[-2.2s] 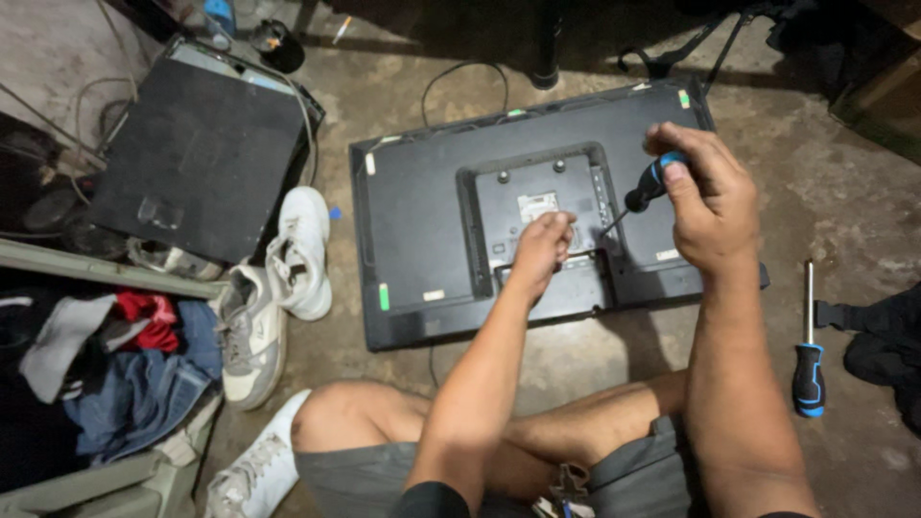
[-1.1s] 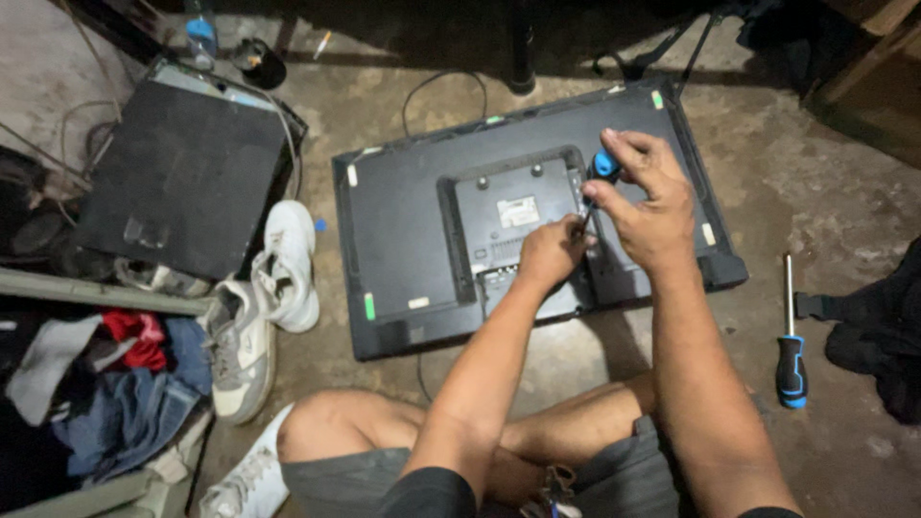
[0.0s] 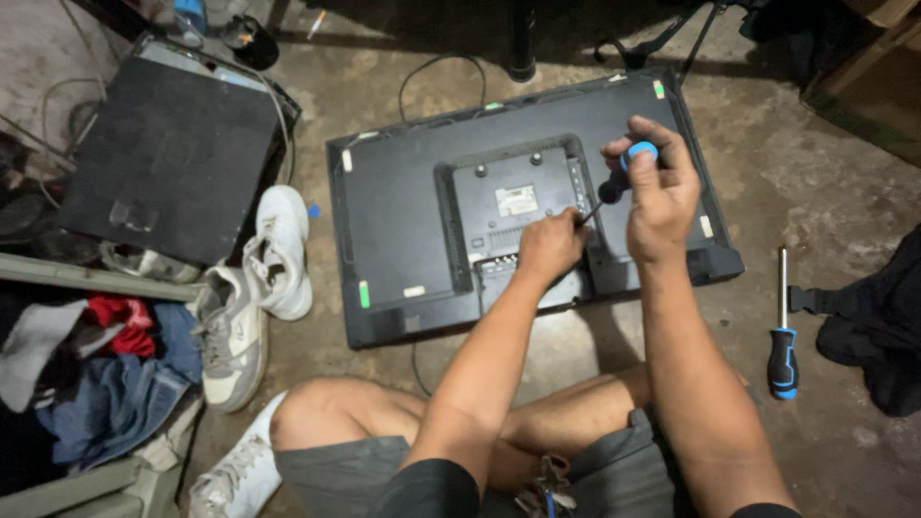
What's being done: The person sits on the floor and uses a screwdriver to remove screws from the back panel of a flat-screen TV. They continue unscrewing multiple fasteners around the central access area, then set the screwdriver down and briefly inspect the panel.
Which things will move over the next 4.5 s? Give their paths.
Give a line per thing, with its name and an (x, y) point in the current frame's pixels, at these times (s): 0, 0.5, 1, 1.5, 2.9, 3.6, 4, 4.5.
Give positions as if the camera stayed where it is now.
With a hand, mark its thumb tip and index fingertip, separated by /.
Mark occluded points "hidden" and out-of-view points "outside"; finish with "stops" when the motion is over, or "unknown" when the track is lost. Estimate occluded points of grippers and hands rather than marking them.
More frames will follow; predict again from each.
blue and black screwdriver: (614, 187) (655, 251) (641, 245) (638, 255) (610, 204) (616, 215) (625, 217) (640, 208)
left hand: (585, 231)/(574, 223) (574, 205)/(564, 212) (543, 197)/(553, 211) (546, 199)/(557, 205) (608, 231)/(598, 226) (615, 237)/(601, 234) (617, 238)/(604, 233) (606, 253)/(598, 240)
right hand: (636, 153)/(637, 123) (742, 226)/(693, 220) (712, 221)/(672, 214) (692, 229)/(656, 223) (622, 183)/(631, 153) (617, 197)/(621, 160) (626, 198)/(630, 160) (626, 198)/(655, 153)

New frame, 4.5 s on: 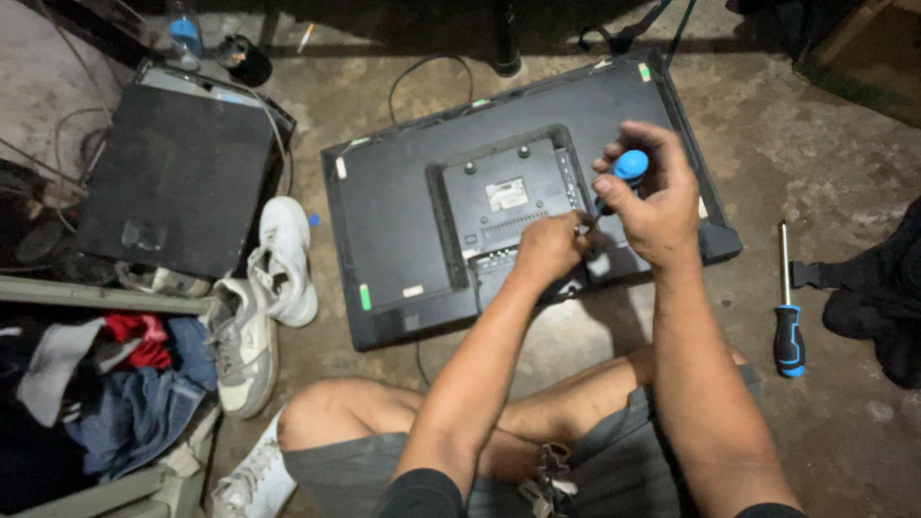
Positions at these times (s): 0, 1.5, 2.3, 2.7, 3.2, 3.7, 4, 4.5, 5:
blue and black screwdriver: (614, 191) (596, 215) (587, 221) (590, 207) (574, 217) (580, 210) (575, 205) (581, 211) (590, 205)
left hand: (596, 240)/(588, 227) (562, 255)/(572, 233) (546, 253)/(556, 239) (571, 249)/(568, 242) (567, 250)/(563, 241) stops
right hand: (600, 183)/(626, 136) (608, 182)/(603, 183) (599, 190)/(575, 212) (606, 160)/(597, 171) (567, 180)/(570, 171) (582, 194)/(584, 151) (582, 186)/(581, 158) (590, 183)/(590, 161) (599, 185)/(598, 156)

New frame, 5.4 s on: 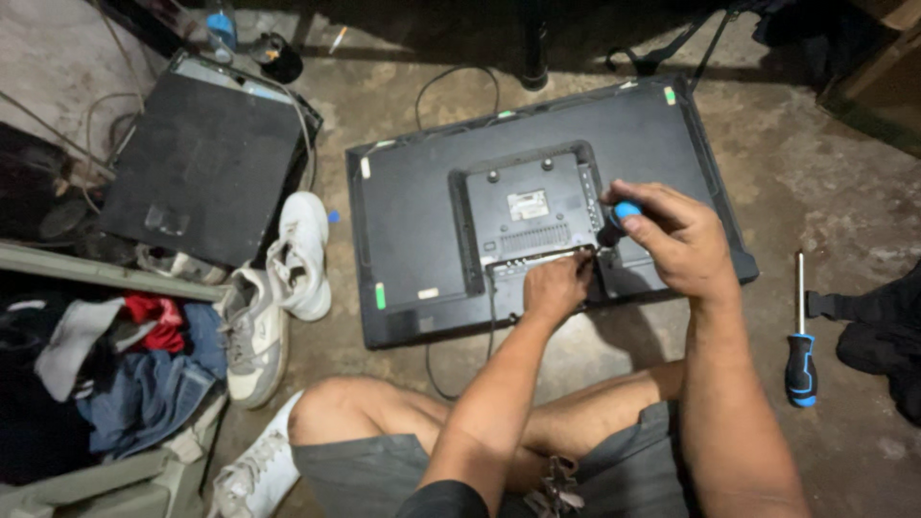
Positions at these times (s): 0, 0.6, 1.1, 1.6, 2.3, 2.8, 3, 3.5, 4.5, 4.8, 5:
blue and black screwdriver: (612, 233) (618, 224) (617, 226) (619, 225) (620, 229) (618, 227) (615, 224) (633, 228) (700, 219) (686, 222) (678, 223)
right hand: (621, 215)/(618, 188) (636, 199)/(631, 173) (630, 208)/(629, 183) (633, 209)/(631, 183) (630, 218)/(630, 173) (623, 218)/(629, 173) (619, 223)/(620, 180) (625, 219)/(634, 165) (725, 209)/(810, 158) (712, 210)/(788, 159) (704, 210)/(774, 159)

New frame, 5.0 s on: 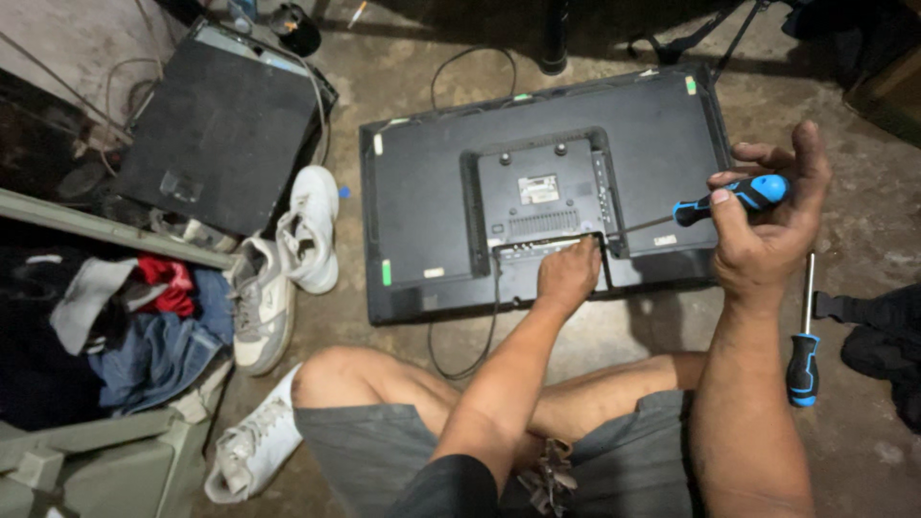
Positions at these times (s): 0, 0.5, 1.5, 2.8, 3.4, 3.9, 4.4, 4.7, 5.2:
blue and black screwdriver: (694, 211) (668, 209) (570, 237) (550, 244) (543, 224) (557, 226) (566, 220) (574, 220) (643, 207)
black TV power cord: (459, 376) (459, 376) (466, 349) (427, 375) (425, 366) (455, 350) stops
left hand: (597, 253)/(589, 249) (505, 216)/(513, 226) (510, 275)/(491, 264) (570, 256)/(558, 237) (568, 240)/(554, 216) (560, 266)/(553, 236) (565, 258)/(560, 254) (565, 260)/(561, 253) (555, 268)/(555, 248)
right hand: (721, 199)/(797, 148) (692, 196)/(748, 145) (578, 228)/(587, 197) (552, 262)/(553, 216) (543, 221)/(541, 182) (571, 214)/(575, 176) (562, 217)/(573, 181) (561, 222)/(574, 177) (656, 197)/(699, 149)

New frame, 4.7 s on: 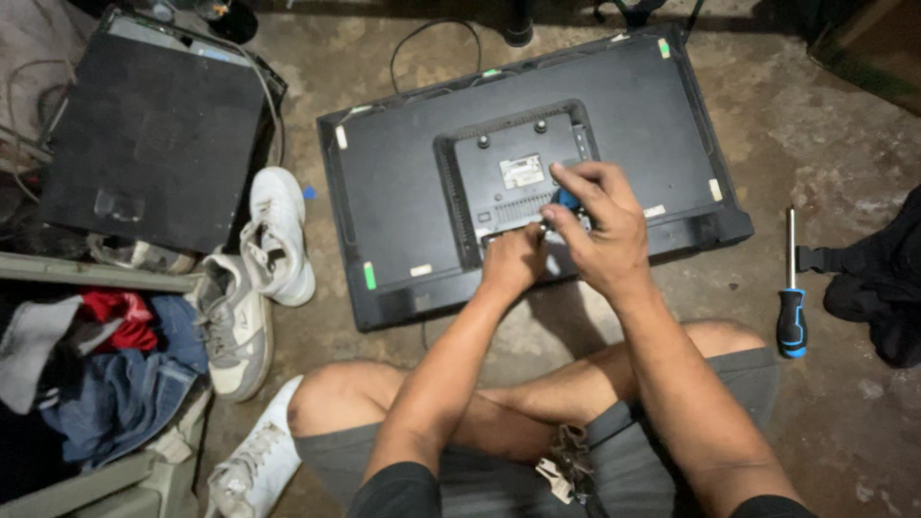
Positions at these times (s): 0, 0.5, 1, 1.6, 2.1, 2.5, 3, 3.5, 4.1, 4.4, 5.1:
blue and black screwdriver: (560, 207) (625, 186) (634, 189) (606, 192) (546, 214) (529, 228) (516, 235) (514, 240) (496, 238) (454, 249) (465, 233)
black TV power cord: (424, 337) (424, 337) (424, 337) (424, 337) (459, 363) (421, 324) (416, 326) (416, 326) (416, 322) (405, 341) (392, 342)
left hand: (545, 243)/(539, 237) (535, 253)/(533, 232) (559, 245)/(551, 227) (435, 217)/(442, 224) (493, 279)/(478, 279) (466, 253)/(447, 252) (467, 249)/(449, 250) (466, 250)/(448, 250) (465, 253)/(447, 249) (485, 260)/(480, 247) (495, 249)/(481, 245)
right hand: (546, 211)/(556, 163) (638, 175)/(677, 123) (658, 168)/(703, 122) (637, 176)/(672, 132) (555, 206)/(575, 164) (537, 225)/(553, 181) (525, 237)/(536, 196) (523, 241)/(530, 201) (493, 253)/(495, 201) (455, 264)/(419, 225) (463, 233)/(451, 191)

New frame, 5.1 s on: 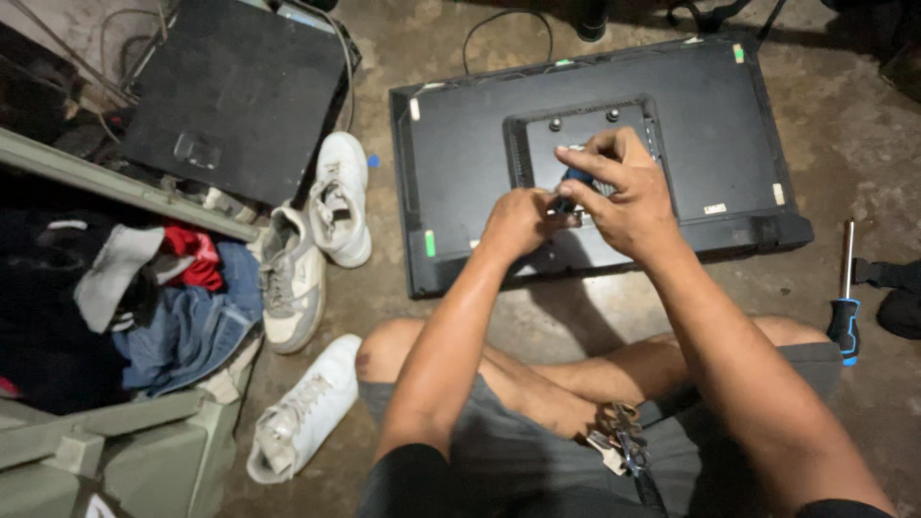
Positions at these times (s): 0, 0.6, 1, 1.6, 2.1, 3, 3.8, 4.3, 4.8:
blue and black screwdriver: (567, 190) (570, 185) (567, 192) (609, 194) (684, 187) (787, 150) (786, 148) (805, 151) (769, 137)
black TV power cord: (505, 278) (503, 283) (501, 300) (505, 297) hidden hidden hidden hidden hidden
left hand: (573, 218)/(556, 215) (564, 219)/(558, 210) (571, 226)/(560, 215) (561, 229)/(557, 216) (616, 236)/(606, 224) (582, 218)/(588, 231) stops
right hand: (563, 190)/(561, 146) (566, 194)/(566, 146) (562, 203)/(569, 151) (605, 194)/(625, 140) (708, 178)/(752, 117) (809, 137)/(853, 102) (805, 135)/(844, 102) (813, 133)/(875, 107) (747, 150)/(787, 97)

